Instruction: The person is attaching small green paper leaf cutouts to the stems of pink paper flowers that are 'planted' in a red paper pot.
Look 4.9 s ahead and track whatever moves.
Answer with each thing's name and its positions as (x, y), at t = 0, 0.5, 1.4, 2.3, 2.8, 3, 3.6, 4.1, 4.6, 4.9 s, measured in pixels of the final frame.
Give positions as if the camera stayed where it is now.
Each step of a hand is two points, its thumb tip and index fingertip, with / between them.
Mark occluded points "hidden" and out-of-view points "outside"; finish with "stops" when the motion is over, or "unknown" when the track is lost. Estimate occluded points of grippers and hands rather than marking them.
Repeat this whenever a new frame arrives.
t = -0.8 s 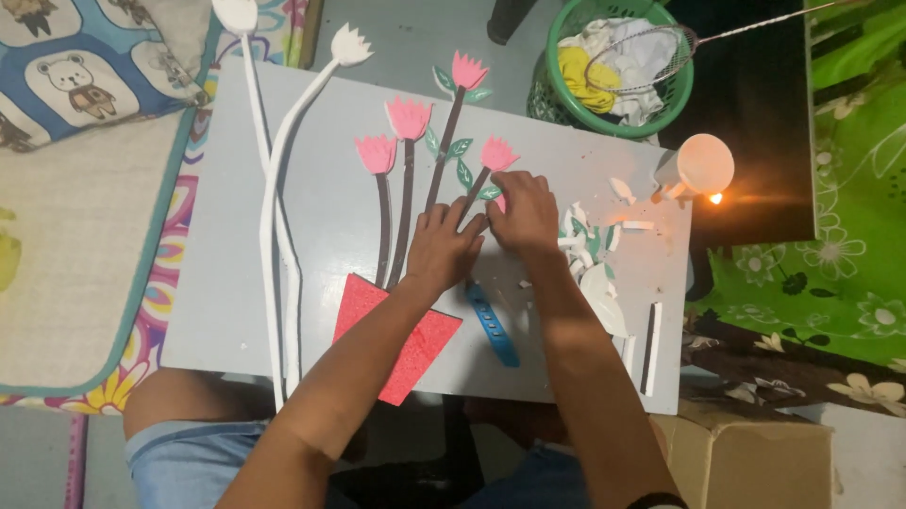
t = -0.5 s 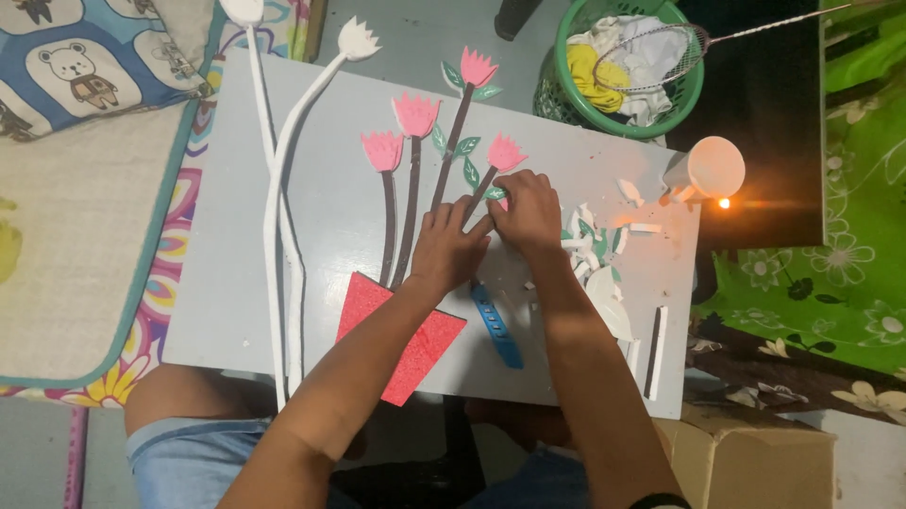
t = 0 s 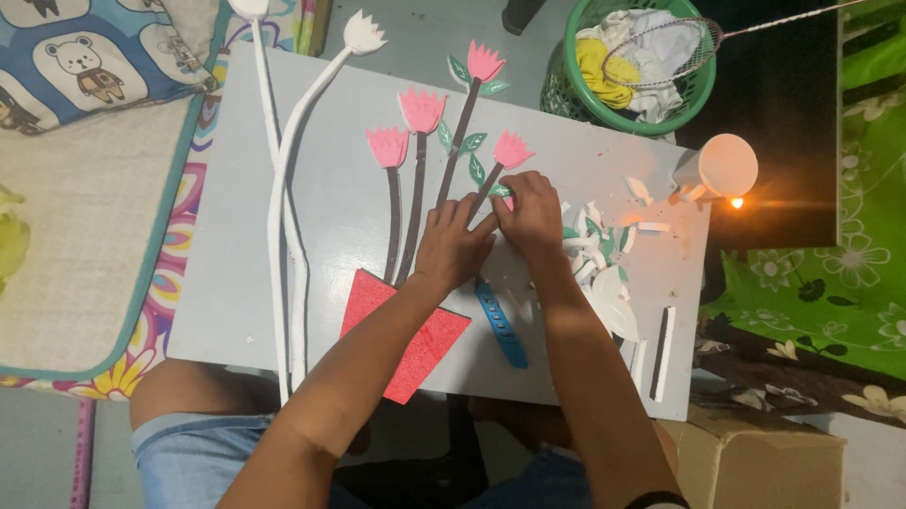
blue craft knife: (501, 325) (501, 325) (501, 325) (501, 325) (501, 325) (497, 314) hidden hidden (484, 297) (489, 297)
left hand: (490, 235)/(493, 215) (489, 235)/(494, 215) (492, 237)/(493, 219) (490, 236)/(489, 223) (493, 234)/(494, 221) (494, 235)/(496, 218) (498, 233)/(492, 218) (488, 227)/(485, 213) (429, 322)/(389, 270) (427, 353)/(377, 280)
right hand: (495, 196)/(501, 184) (495, 196)/(501, 183) (490, 197)/(503, 179) (497, 202)/(525, 178) (524, 263)/(531, 237) (500, 322)/(507, 300) (475, 288)/(469, 285) (488, 292)/(488, 283) (482, 310)/(501, 304) (488, 315)/(503, 299)

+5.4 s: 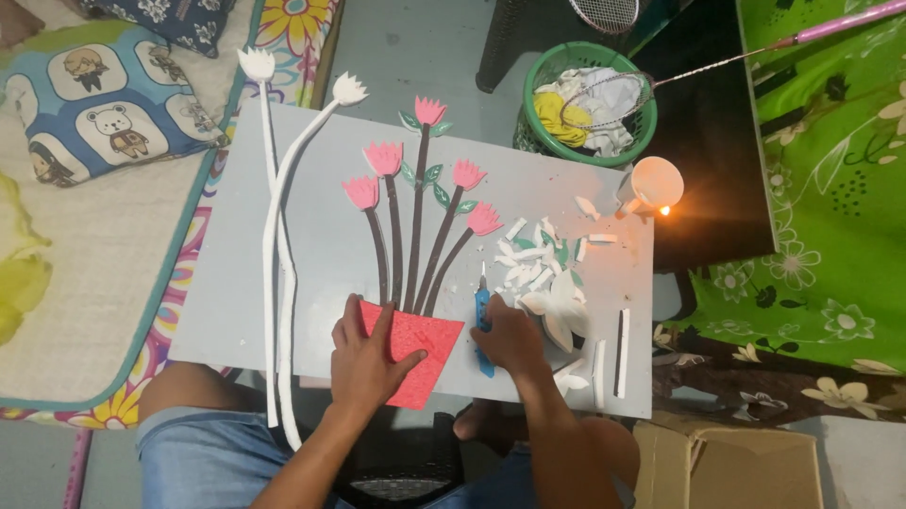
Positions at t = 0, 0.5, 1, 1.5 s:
left hand: (428, 352)/(390, 306) (436, 293)/(417, 271) (461, 222)/(452, 210) (458, 220)/(453, 217)
right hand: (477, 330)/(490, 324) (479, 322)/(497, 328) (493, 311)/(504, 324) (490, 312)/(500, 324)

